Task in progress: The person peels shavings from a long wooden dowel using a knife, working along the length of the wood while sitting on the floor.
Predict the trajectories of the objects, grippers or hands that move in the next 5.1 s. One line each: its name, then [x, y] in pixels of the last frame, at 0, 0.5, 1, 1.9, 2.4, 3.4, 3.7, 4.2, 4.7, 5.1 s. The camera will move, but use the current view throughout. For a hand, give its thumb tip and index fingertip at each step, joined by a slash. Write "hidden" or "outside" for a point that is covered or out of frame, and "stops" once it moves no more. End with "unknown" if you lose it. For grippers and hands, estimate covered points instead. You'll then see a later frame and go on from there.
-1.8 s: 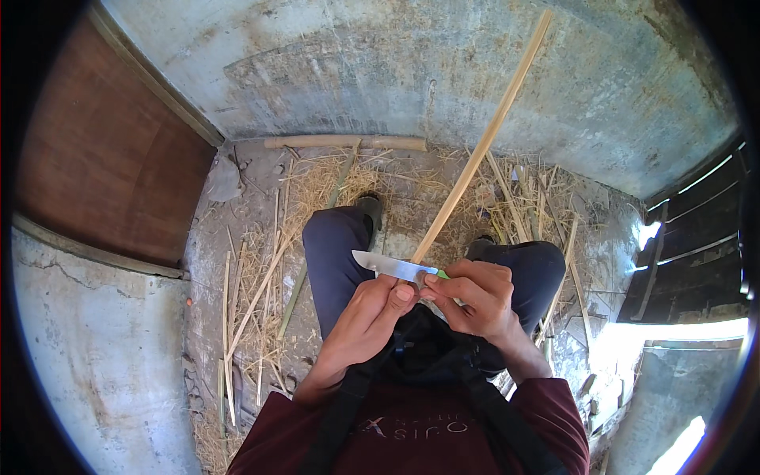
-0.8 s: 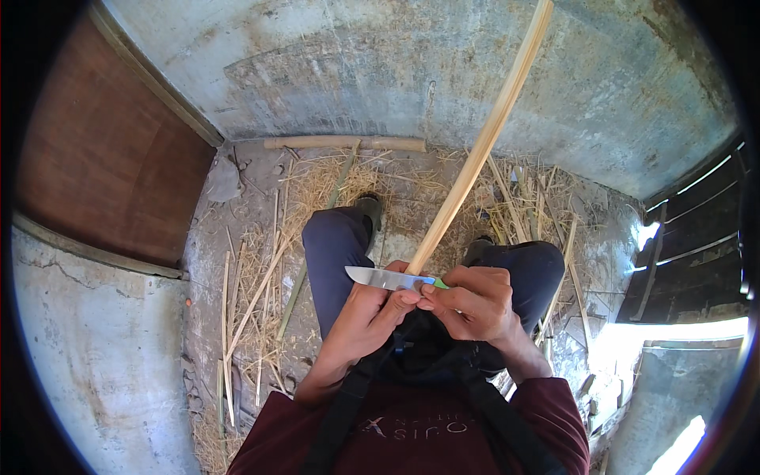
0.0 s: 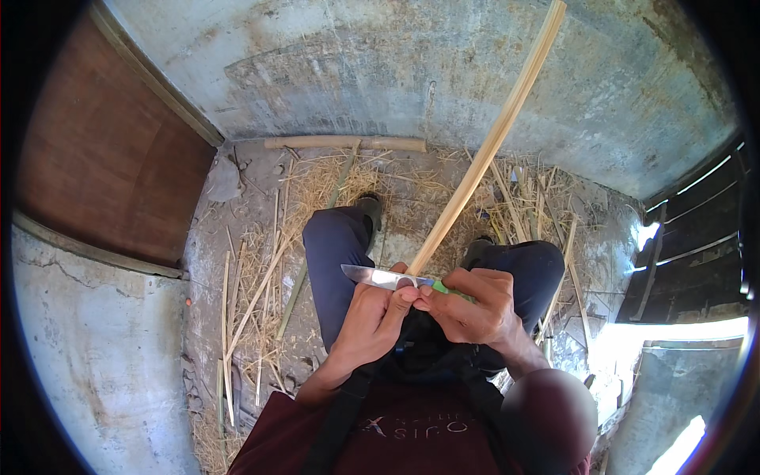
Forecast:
long pale wooden stick: [482, 163] [492, 177] [499, 167] [492, 189] [473, 191] [452, 223] [442, 219] [422, 228] [400, 238] [433, 172]
green-handled knife: [414, 281] [418, 281] [418, 279] [451, 261] [489, 222] [525, 171] [530, 153] [551, 124] [534, 146] [428, 247]
left hand: [416, 285]/[421, 301] [421, 286]/[422, 297] [413, 285]/[406, 298] [419, 294]/[408, 293] [406, 293]/[388, 298] [394, 304]/[373, 312] [388, 301]/[368, 310] [372, 304]/[356, 314] [367, 286]/[366, 291] [403, 280]/[398, 265]
right hand: [421, 300]/[424, 292] [425, 297]/[427, 288] [424, 297]/[430, 290] [461, 272]/[471, 269] [485, 242]/[499, 239] [528, 184]/[538, 189] [535, 163]/[544, 169] [558, 128]/[560, 135] [535, 157]/[539, 157] [433, 265]/[445, 250]

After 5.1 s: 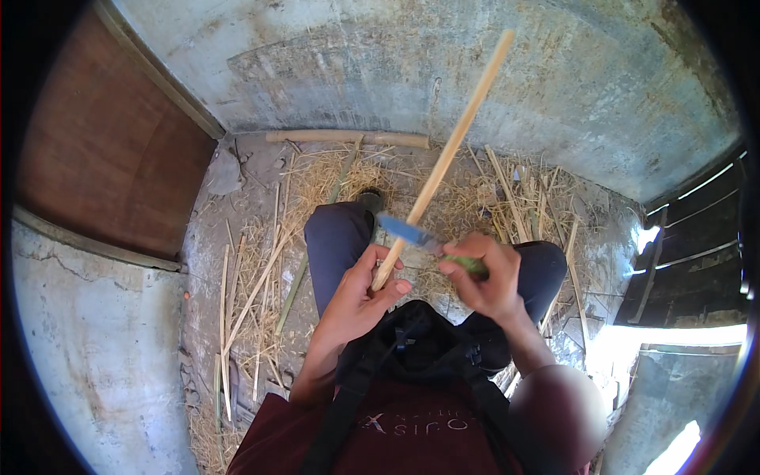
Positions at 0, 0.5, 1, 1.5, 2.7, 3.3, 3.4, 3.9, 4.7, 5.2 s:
long pale wooden stick: [439, 170] [486, 170] [487, 172] [496, 176] [501, 179] [505, 177] [508, 178] [504, 191] [491, 192] [482, 193]
green-handled knife: [433, 246] [415, 271] [408, 274] [405, 278] [409, 275] [409, 277] [412, 275] [417, 271] [483, 237] [500, 220]
left hand: [408, 279]/[402, 263] [413, 288]/[421, 274] [413, 283]/[423, 289] [408, 283]/[417, 287] [406, 280]/[407, 293] [413, 285]/[409, 293] [414, 284]/[409, 294] [418, 282]/[407, 287] [407, 291]/[405, 293] [398, 290]/[394, 294]
right hand: [439, 264]/[452, 249] [417, 289]/[428, 278] [412, 296]/[425, 285] [410, 296]/[422, 291] [416, 293]/[421, 286] [421, 293]/[422, 287] [421, 293]/[424, 287] [418, 292]/[427, 285] [471, 261]/[484, 261] [496, 234]/[512, 238]

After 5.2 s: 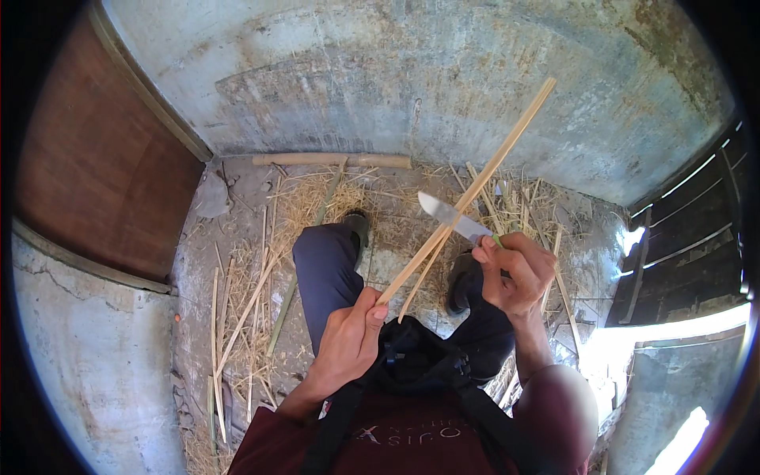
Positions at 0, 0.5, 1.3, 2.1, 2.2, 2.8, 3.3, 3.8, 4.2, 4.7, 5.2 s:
long pale wooden stick: [458, 209] [435, 211] [408, 211] [345, 176] [353, 169] [439, 168] [459, 178] [458, 175] [459, 180] [470, 178] [471, 180]
green-handled knife: [476, 233] [482, 192] [475, 155] [553, 148] [549, 150] [415, 253] [407, 262] [405, 273] [399, 279] [395, 285] [395, 285]
left hand: [383, 304]/[379, 308] [372, 300]/[371, 308] [359, 292]/[358, 304] [328, 276]/[328, 272] [337, 277]/[338, 270] [383, 280]/[398, 270] [384, 283]/[402, 276] [397, 295]/[392, 280] [397, 298]/[396, 269] [400, 296]/[410, 278] [399, 297]/[408, 288]
right hand: [473, 246]/[488, 249] [484, 204]/[494, 208] [478, 166]/[484, 164] [552, 154]/[558, 157] [549, 160]/[552, 162] [419, 277]/[434, 263] [410, 286]/[423, 271] [406, 294]/[422, 285] [408, 298]/[411, 288] [409, 302]/[409, 292] [406, 304]/[409, 294]

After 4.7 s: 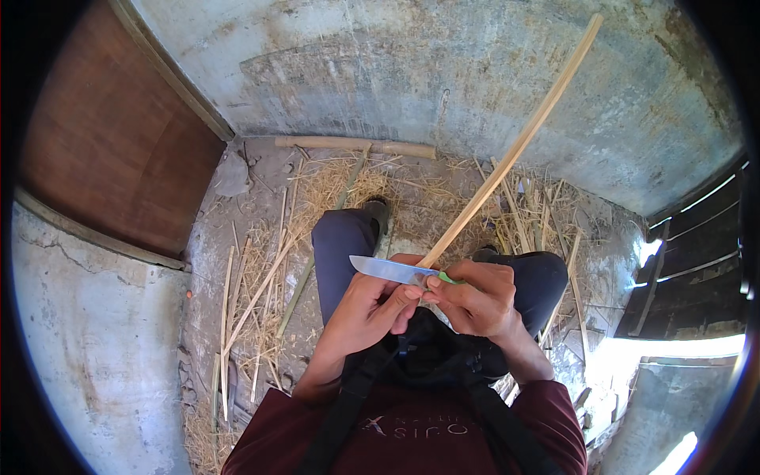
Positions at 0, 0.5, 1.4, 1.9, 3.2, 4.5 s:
long pale wooden stick: [500, 172] [501, 174] [515, 192] [514, 196] [521, 194] [508, 181]
left hand: [421, 287]/[432, 269] [419, 288]/[428, 279] [422, 290]/[421, 283] [415, 289]/[414, 280] [415, 284]/[413, 286] [415, 284]/[405, 288]

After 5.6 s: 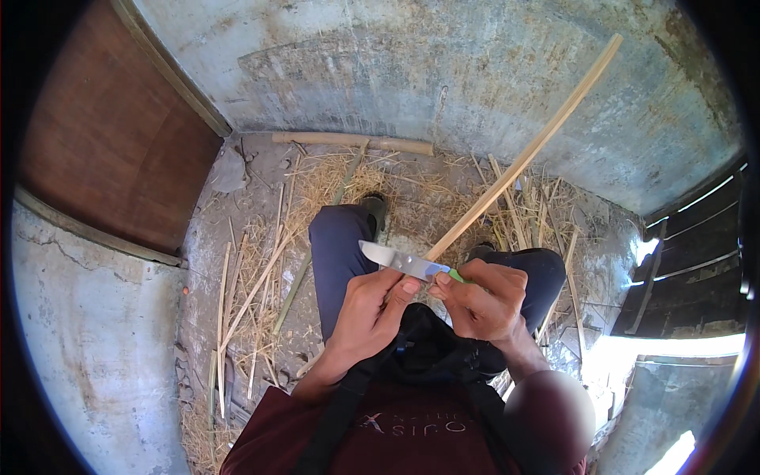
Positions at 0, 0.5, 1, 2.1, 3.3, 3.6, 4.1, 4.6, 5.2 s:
long pale wooden stick: [511, 176] [490, 185] [505, 186] [478, 201] [398, 239] [361, 238] [440, 180] [483, 163] [493, 178]
green-handled knife: [429, 268] [457, 232] [440, 258] [478, 226] [548, 144] [544, 170] [548, 202] [451, 269] [442, 267]
left hand: [416, 279]/[414, 287] [415, 283]/[414, 276] [421, 288]/[417, 278] [401, 291]/[401, 285] [353, 311]/[349, 312] [340, 293]/[338, 291] [382, 277]/[389, 277] [402, 267]/[428, 281] [423, 293]/[420, 276]
right hand: [433, 287]/[438, 281] [461, 256]/[472, 253] [446, 277]/[453, 272] [475, 245]/[489, 242] [545, 150]/[549, 155] [540, 171]/[547, 167] [541, 209]/[550, 201] [451, 286]/[469, 270] [440, 287]/[464, 270]

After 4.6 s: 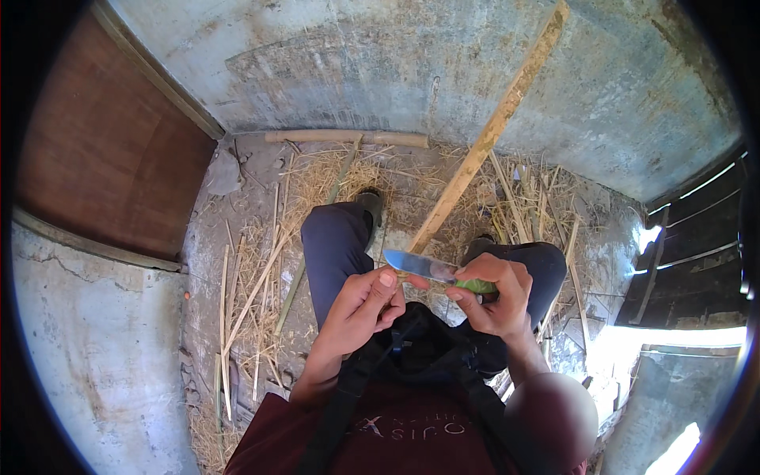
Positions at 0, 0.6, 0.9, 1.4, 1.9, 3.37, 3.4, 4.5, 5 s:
long pale wooden stick: [475, 158] [486, 174] [492, 182] [498, 180] [502, 184] [506, 176] [503, 176] [510, 197] [515, 203]
green-handled knife: [443, 272] [433, 270] [429, 273] [435, 278] [424, 286] [413, 288] stops
left hand: [391, 271]/[421, 284] [415, 297]/[412, 279] [416, 295]/[410, 279] [414, 294]/[416, 282] [417, 298]/[422, 283] [416, 297]/[416, 295] [416, 297]/[417, 295] [417, 292]/[412, 287] [416, 295]/[405, 300]
right hand: [443, 290]/[462, 273] [433, 291]/[457, 273] [430, 294]/[455, 275] [431, 298]/[452, 279] [422, 306]/[434, 290] [416, 308]/[425, 294] [416, 308]/[425, 294] [420, 302]/[427, 298] [418, 307]/[429, 302]

